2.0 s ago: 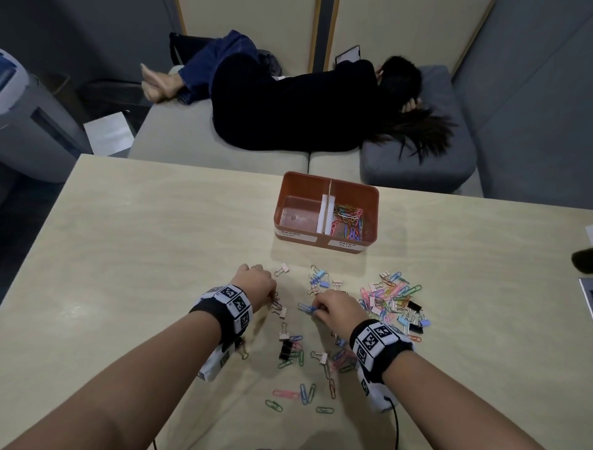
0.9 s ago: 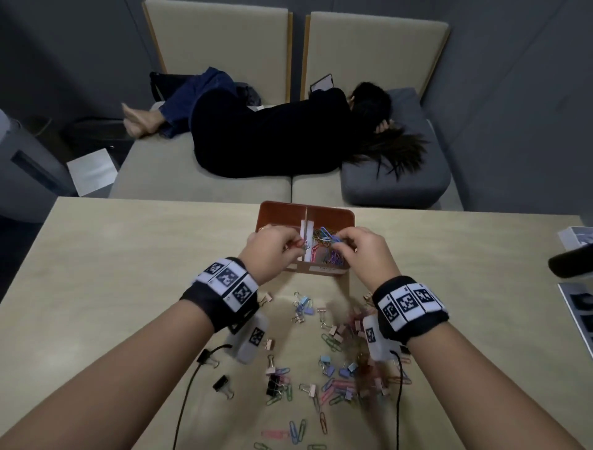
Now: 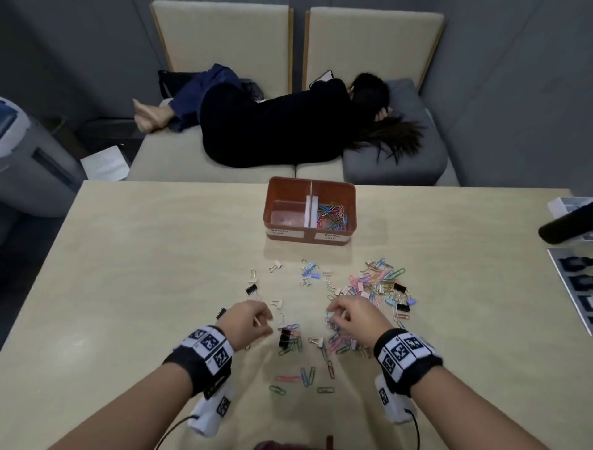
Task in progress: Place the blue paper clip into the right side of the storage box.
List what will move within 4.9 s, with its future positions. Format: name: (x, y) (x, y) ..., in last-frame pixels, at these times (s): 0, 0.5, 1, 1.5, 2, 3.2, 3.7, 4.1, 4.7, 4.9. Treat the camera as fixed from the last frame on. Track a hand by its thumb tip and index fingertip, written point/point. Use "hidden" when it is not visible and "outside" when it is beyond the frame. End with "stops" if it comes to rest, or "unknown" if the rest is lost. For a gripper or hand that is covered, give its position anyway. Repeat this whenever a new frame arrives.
black binder clip: (284, 339) (284, 335) (265, 329) (246, 322) stops
large pink paper clip: (287, 379) (287, 379) (287, 379) (287, 379) (287, 379) (272, 388) (283, 385) (289, 384) (299, 386) (299, 385)
green paper clip: (325, 390) (325, 390) (325, 390) (325, 390) (325, 390) (325, 390) (325, 390) (325, 390) (318, 384) (315, 382)
small bunch of pink and green paper clips: hidden hidden hidden hidden (302, 332) (291, 345) (289, 350) (327, 379) (325, 392) (323, 392)
left hand: (273, 328)/(272, 320) (296, 343)/(274, 329) (280, 339)/(273, 326) (281, 339)/(277, 338) (278, 359)/(277, 352) (273, 381)/(274, 370) (279, 378)/(275, 374) (286, 385)/(282, 379) (296, 385)/(292, 380) (294, 385)/(291, 378)
right hand: (332, 315)/(328, 311) (292, 328)/(292, 316) (289, 323)/(288, 321) (295, 324)/(292, 326) (302, 331)/(304, 332) (292, 344)/(295, 343) (294, 345)/(293, 345) (324, 381)/(325, 380) (329, 389)/(327, 389) (330, 386)/(324, 385)

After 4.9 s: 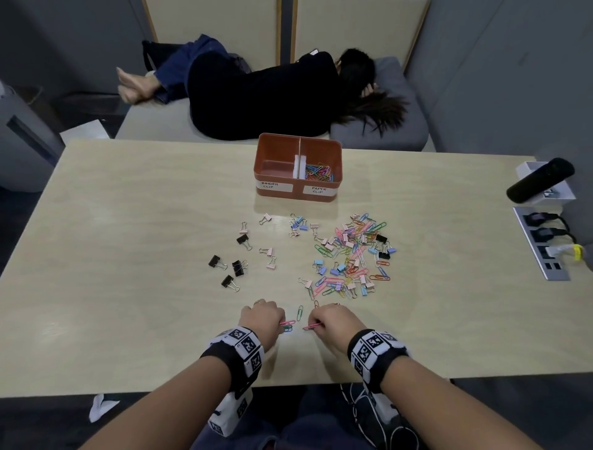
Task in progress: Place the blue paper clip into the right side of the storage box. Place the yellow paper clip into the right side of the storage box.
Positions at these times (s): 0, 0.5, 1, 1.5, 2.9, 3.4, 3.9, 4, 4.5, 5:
large pink paper clip: (288, 323) (271, 304) (266, 295) (278, 211) hidden hidden hidden hidden hidden hidden
blue paper clip: (287, 328) (272, 312) (268, 302) (282, 222) hidden hidden hidden hidden hidden hidden
small bunch of pink and green paper clips: (310, 327) (297, 312) (300, 313) (321, 207) hidden hidden hidden hidden hidden hidden
small bunch of pastel paper clips: hidden hidden hidden hidden hidden hidden hidden (322, 283) (316, 283) (302, 278)
left hand: (283, 322)/(280, 317) (269, 305)/(263, 302) (264, 299)/(258, 297) (278, 213)/(270, 216) (310, 287)/(307, 279) (321, 293)/(313, 272) (320, 280)/(316, 278) (319, 278)/(315, 277) (310, 274)/(307, 274) (300, 279)/(299, 273)
right hand: (317, 321)/(311, 321) (304, 308)/(297, 304) (306, 312)/(308, 312) (323, 206)/(323, 209) (336, 273)/(337, 271) (345, 295)/(341, 281) (334, 276)/(331, 269) (334, 276)/(335, 275) (334, 276)/(336, 279) (343, 281)/(343, 280)

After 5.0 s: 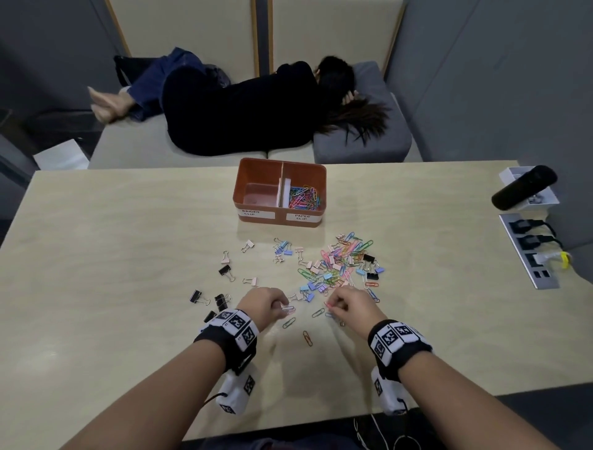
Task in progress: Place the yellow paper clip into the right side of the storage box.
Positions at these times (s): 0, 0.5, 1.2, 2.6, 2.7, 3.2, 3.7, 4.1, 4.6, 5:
orange paper clip: (308, 338) (308, 338) (308, 338) (305, 326) (304, 326) (294, 311) (301, 309) hidden hidden hidden
small bunch of pastel paper clips: (288, 309) (292, 321) (293, 323) (302, 324) (302, 324) (290, 310) (297, 307) (297, 298) (298, 287) (298, 279)
yellow and pink paper clips: hidden (328, 317) (323, 314) (329, 312) (329, 309) (328, 292) (326, 298) (322, 302) stops
left hand: (286, 310)/(286, 304) (289, 320)/(287, 313) (293, 315)/(288, 315) (302, 320)/(297, 317) (301, 319)/(296, 316) (292, 307)/(287, 308) (298, 306)/(293, 305) (305, 274)/(301, 265) (300, 272)/(296, 272) (292, 275)/(286, 272)
right hand: (331, 309)/(330, 309) (330, 319)/(328, 319) (326, 309)/(327, 311) (336, 304)/(333, 308) (334, 303)/(332, 304) (331, 291)/(332, 291) (332, 296)/(333, 299) (325, 300)/(325, 299) stops

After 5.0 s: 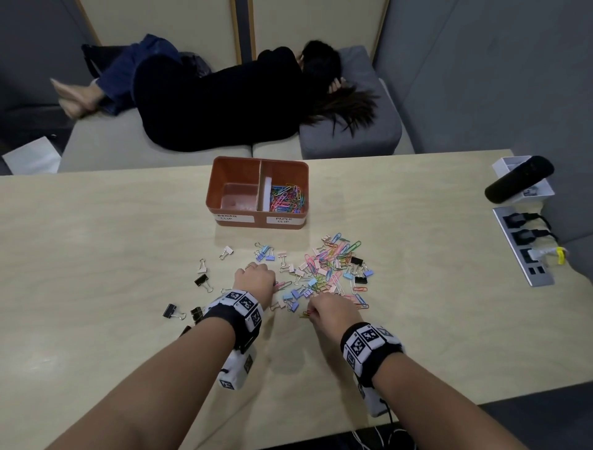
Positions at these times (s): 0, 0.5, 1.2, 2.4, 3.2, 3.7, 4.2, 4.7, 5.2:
small bunch of pastel paper clips: (282, 286) (260, 226) hidden hidden hidden hidden hidden hidden hidden
yellow and pink paper clips: (307, 314) (309, 223) hidden hidden hidden hidden hidden hidden hidden
pink paper clips: hidden hidden hidden (308, 260) (305, 274) (303, 282) (308, 285) (348, 256) (350, 249)
left hand: (275, 282)/(269, 279) (261, 226)/(254, 232) (294, 212)/(292, 207) (289, 267)/(290, 264) (283, 263)/(282, 265) (286, 260)/(292, 248) (284, 268)/(284, 267) (322, 262)/(319, 253) (330, 255)/(326, 257)
right hand: (311, 307)/(311, 307) (313, 222)/(311, 225) (317, 200)/(316, 199) (305, 264)/(311, 259) (306, 272)/(304, 273) (307, 275)/(306, 275) (310, 278)/(310, 279) (349, 255)/(347, 256) (352, 248)/(348, 248)

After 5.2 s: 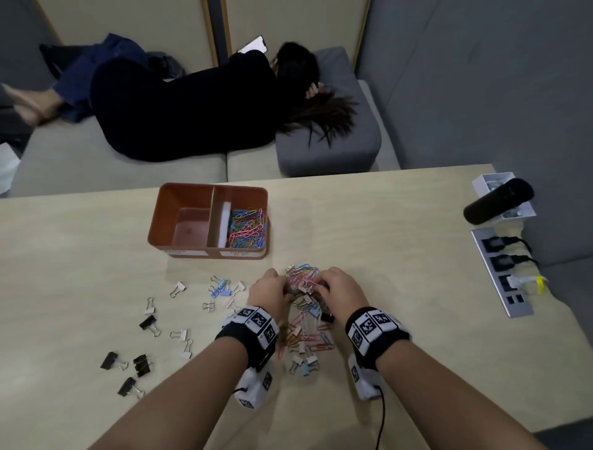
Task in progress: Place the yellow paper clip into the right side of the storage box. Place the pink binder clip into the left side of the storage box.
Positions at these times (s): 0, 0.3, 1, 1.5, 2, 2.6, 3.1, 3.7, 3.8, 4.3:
pink paper clips: (314, 283) (312, 278) (250, 219) hidden hidden hidden hidden hidden hidden hidden
left hand: (293, 290)/(289, 291) (287, 291)/(285, 287) (240, 225)/(236, 215) (282, 304)/(282, 297) (283, 283)/(281, 273) (287, 276)/(283, 275) (282, 279)/(280, 276) (285, 279)/(284, 278) (285, 280)/(283, 277) (280, 279)/(279, 280)
right hand: (316, 283)/(313, 282) (314, 279)/(311, 278) (254, 216)/(253, 204) (322, 267)/(316, 260) (307, 272)/(300, 264) (304, 279)/(309, 278) (302, 272)/(296, 264) (299, 271)/(300, 270) (300, 271)/(303, 271) (313, 277)/(313, 275)

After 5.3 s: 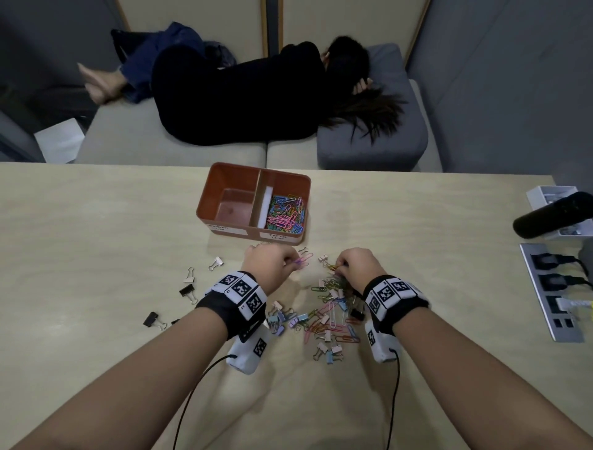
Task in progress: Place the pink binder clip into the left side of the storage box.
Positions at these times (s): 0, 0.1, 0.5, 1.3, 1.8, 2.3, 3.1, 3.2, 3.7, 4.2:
pink paper clips: (300, 262) (297, 251) (280, 216) hidden hidden hidden hidden hidden hidden hidden
yellow paper clip: (331, 267) (328, 260) (288, 199) hidden hidden hidden hidden hidden hidden hidden
yellow and green paper clips: hidden hidden hidden hidden hidden (347, 279) (333, 277) (332, 276) stops
left hand: (301, 259)/(297, 262) (297, 251)/(294, 252) (274, 205)/(273, 197) (314, 290)/(312, 284) (317, 286)/(314, 286) (314, 292)/(314, 287) (318, 285)/(313, 282) (316, 283)/(311, 280) (306, 282)/(304, 276) (313, 299)/(312, 292)
right hand: (340, 268)/(342, 273) (338, 260)/(340, 266) (297, 200)/(295, 201) (359, 281)/(356, 276) (344, 285)/(343, 280) (355, 278)/(355, 276) (339, 278)/(340, 278) (340, 278)/(341, 277) (340, 276)/(338, 274) (342, 281)/(342, 280)

